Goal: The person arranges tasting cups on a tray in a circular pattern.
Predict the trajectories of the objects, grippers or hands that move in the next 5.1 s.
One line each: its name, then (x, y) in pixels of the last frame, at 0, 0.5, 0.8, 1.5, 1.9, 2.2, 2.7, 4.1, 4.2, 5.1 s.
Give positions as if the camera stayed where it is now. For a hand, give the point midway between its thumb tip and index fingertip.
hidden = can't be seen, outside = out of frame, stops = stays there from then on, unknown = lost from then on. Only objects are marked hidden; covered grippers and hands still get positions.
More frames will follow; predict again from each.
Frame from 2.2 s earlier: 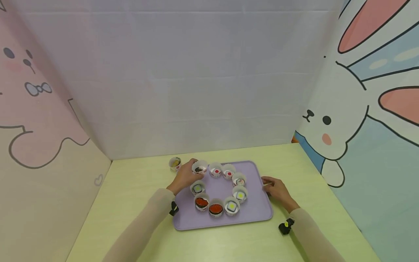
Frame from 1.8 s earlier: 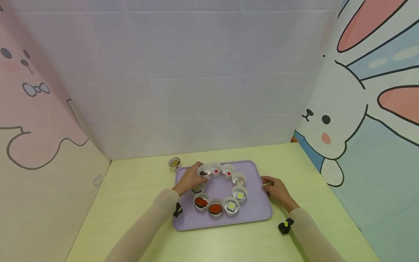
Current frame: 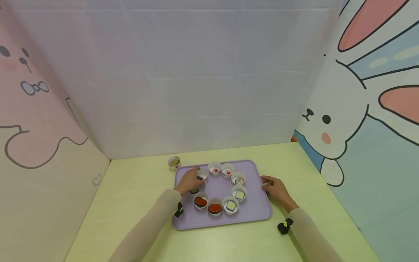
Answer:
small white cup with dark-topped sushi: (202, 176) (197, 176) (194, 177) stops
left hand: (202, 176) (196, 176) (195, 176) (192, 174) (188, 168) (182, 162) (172, 154) (172, 160) (172, 161) (174, 164)

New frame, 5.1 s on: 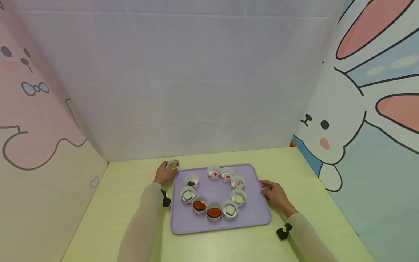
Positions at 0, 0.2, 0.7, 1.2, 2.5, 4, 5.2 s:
small white cup with yellow-topped sushi: (173, 166) (173, 166) (173, 166) (170, 166) (168, 167) (190, 161) (203, 168)
left hand: (173, 167) (172, 167) (173, 168) (169, 167) (168, 170) (191, 163) (202, 171)

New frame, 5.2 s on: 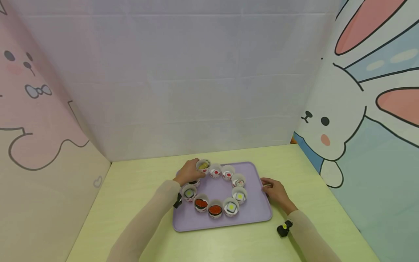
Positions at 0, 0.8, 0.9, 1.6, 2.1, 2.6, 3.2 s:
left hand: (203, 170) (202, 169) (202, 169) (201, 170) (202, 174) (202, 173) (194, 167)

